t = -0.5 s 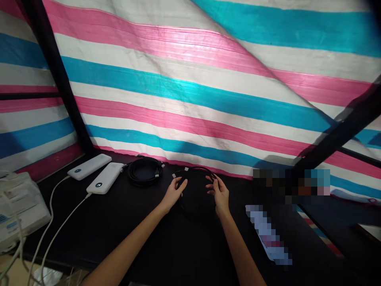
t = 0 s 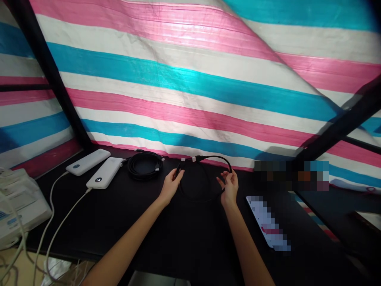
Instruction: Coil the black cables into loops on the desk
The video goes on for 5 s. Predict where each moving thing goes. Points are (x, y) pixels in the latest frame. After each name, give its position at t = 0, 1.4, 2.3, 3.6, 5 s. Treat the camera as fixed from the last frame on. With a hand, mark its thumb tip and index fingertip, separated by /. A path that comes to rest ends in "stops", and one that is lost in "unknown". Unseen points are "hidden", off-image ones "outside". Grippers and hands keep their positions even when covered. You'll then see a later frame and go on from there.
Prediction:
black cable with connectors: (204, 180) (195, 186) (197, 191) (197, 189) (201, 193)
left hand: (184, 171)/(183, 173) (174, 165)/(172, 164) (174, 176)/(168, 171) (165, 163)/(176, 168) (174, 166)/(176, 159)
right hand: (230, 171)/(229, 169) (233, 172)/(231, 173) (239, 171)/(237, 172) (250, 174)/(249, 172) (238, 170)/(237, 170)

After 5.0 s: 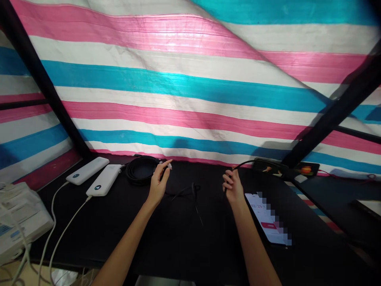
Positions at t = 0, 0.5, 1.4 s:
left hand: (169, 169)/(171, 161) (170, 173)/(171, 168) (167, 172)/(168, 171)
right hand: (233, 168)/(233, 168) (201, 176)/(201, 186) (213, 170)/(211, 174)

